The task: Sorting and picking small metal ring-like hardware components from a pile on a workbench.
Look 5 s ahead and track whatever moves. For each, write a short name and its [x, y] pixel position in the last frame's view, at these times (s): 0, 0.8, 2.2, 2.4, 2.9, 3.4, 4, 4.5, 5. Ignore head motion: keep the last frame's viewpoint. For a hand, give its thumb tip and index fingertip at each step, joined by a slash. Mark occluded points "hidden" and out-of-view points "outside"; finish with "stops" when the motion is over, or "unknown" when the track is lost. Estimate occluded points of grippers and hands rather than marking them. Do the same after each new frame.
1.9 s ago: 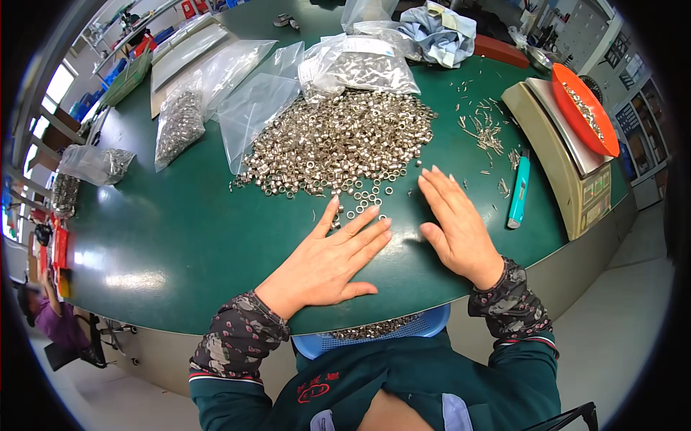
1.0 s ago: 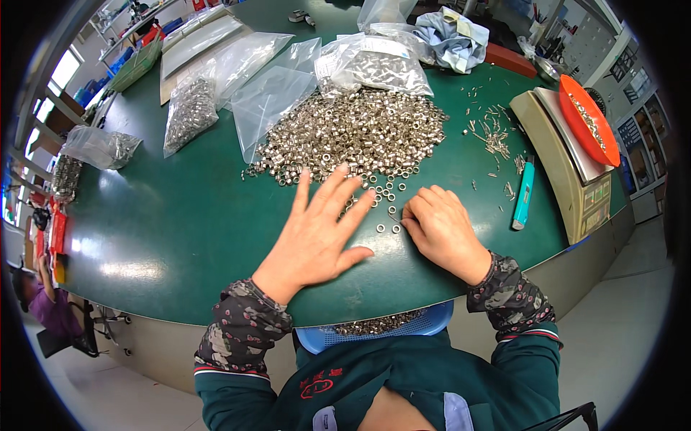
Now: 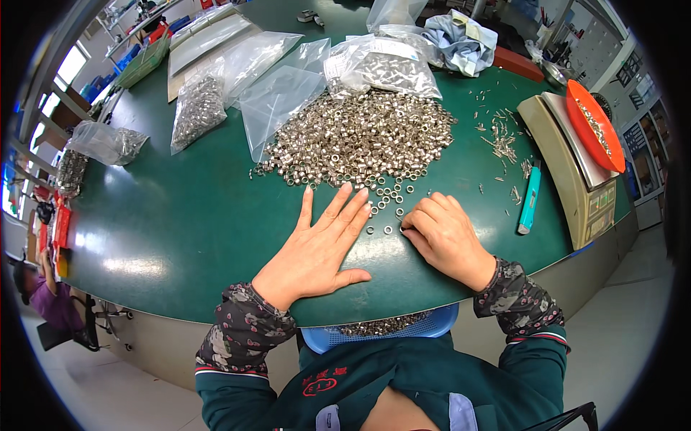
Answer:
bunch of small metal rings: [385, 211] hidden [382, 213] [378, 214] [382, 224] [387, 225] stops
right hand: [407, 235]/[408, 228] [440, 206]/[445, 206] [395, 245]/[392, 191] [387, 230]/[389, 177] [394, 258]/[391, 205] [401, 269]/[394, 214] [404, 264]/[398, 211] [420, 246]/[425, 186] [441, 206]/[445, 180]

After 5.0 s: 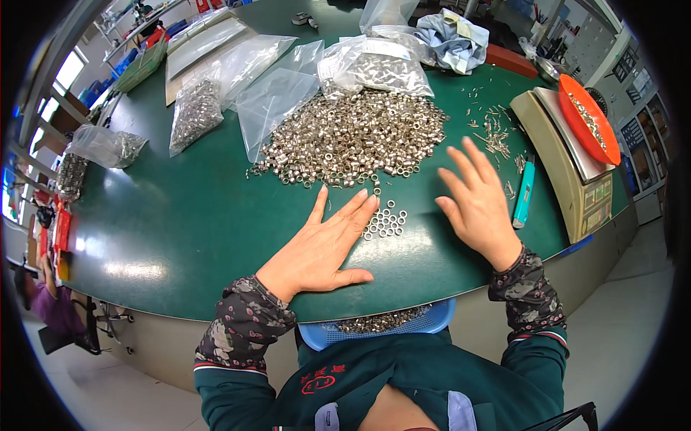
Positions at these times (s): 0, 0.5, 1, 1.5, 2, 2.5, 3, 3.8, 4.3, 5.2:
bunch of small metal rings: hidden hidden hidden hidden hidden hidden hidden [381, 191] [409, 224] [413, 233]
right hand: [435, 202]/[439, 177] [416, 195]/[409, 186] [383, 196]/[381, 188] [398, 215]/[394, 207] [462, 203]/[449, 181] [375, 290]/[347, 241] [392, 309]/[358, 285] [397, 253]/[394, 197] [417, 268]/[414, 212] unknown

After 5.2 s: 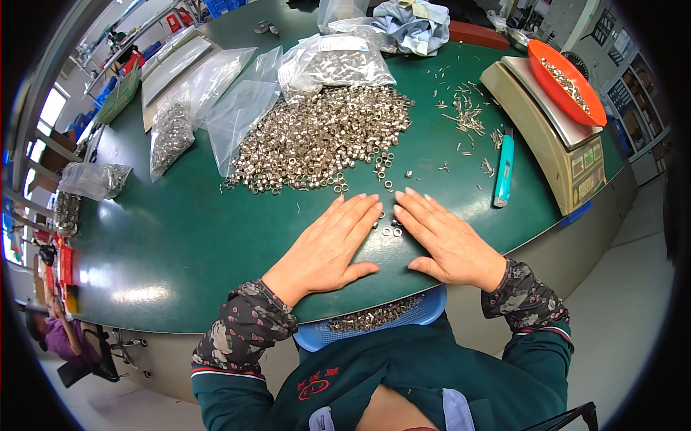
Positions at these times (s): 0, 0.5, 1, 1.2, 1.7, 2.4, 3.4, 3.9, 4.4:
bunch of small metal rings: [389, 225] [390, 226] [394, 227] [389, 227] [373, 224] [382, 224] [381, 228] stops
left hand: [377, 269]/[381, 207] [377, 277]/[386, 215] [380, 277]/[394, 223] [379, 272]/[382, 208] [373, 268]/[366, 191] [355, 298]/[360, 229] unknown

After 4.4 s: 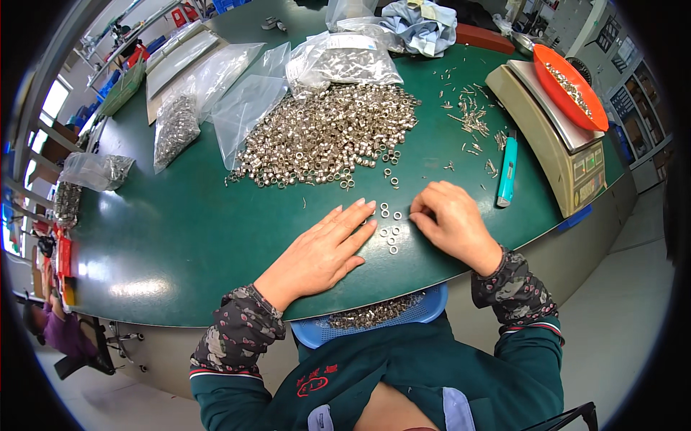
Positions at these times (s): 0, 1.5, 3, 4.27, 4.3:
bunch of small metal rings: [389, 227] [343, 251] hidden hidden hidden
bunch of small metal rings: hidden hidden [355, 198] [364, 226] [365, 226]
left hand: [358, 263]/[376, 221] [328, 272]/[274, 185] [348, 250]/[350, 193] [354, 288]/[361, 231] [352, 288]/[359, 231]
right hand: [419, 215]/[423, 212] [361, 296]/[341, 234] unknown

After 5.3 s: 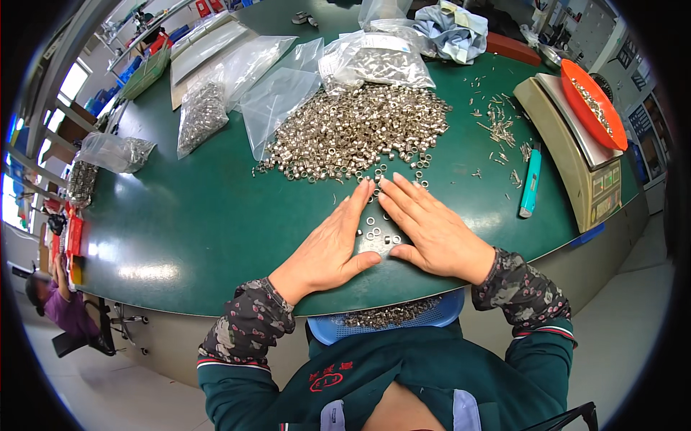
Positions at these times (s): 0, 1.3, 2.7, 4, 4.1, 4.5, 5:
bunch of small metal rings: [420, 168] [420, 168] [420, 168] [434, 165] [434, 164] [431, 158] [435, 191]
left hand: [383, 260]/[363, 181] [355, 223]/[373, 201] [357, 278]/[370, 267] [380, 206]/[386, 190] [379, 207]/[385, 191] [379, 209]/[384, 196] [378, 211]/[381, 199]
right hand: [392, 256]/[385, 200] [424, 228]/[419, 220] [404, 271]/[396, 245] [427, 176]/[426, 160] [428, 174]/[432, 151] [423, 171]/[427, 155] [435, 189]/[435, 184]

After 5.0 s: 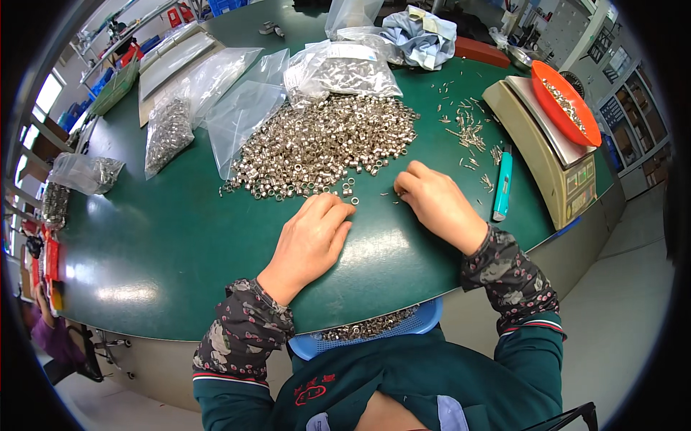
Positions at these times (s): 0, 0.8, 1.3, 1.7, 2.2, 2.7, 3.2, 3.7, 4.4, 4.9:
bunch of small metal rings: [403, 200] [411, 256] [414, 264] [411, 262] [406, 257] [385, 256] [368, 278] [358, 272] hidden hidden
left hand: [346, 225]/[349, 213] [366, 246]/[376, 233] [405, 266]/[422, 244] [399, 265]/[405, 252] [398, 262]/[401, 249] unknown
right hand: [403, 198]/[403, 193] [404, 184]/[402, 179] [431, 240]/[429, 233] [414, 274]/[422, 261] [418, 266]/[421, 257] [418, 257]/[420, 249] [403, 292]/[393, 249] [372, 310]/[359, 253] [377, 263]/[367, 242] [344, 200]/[342, 180]

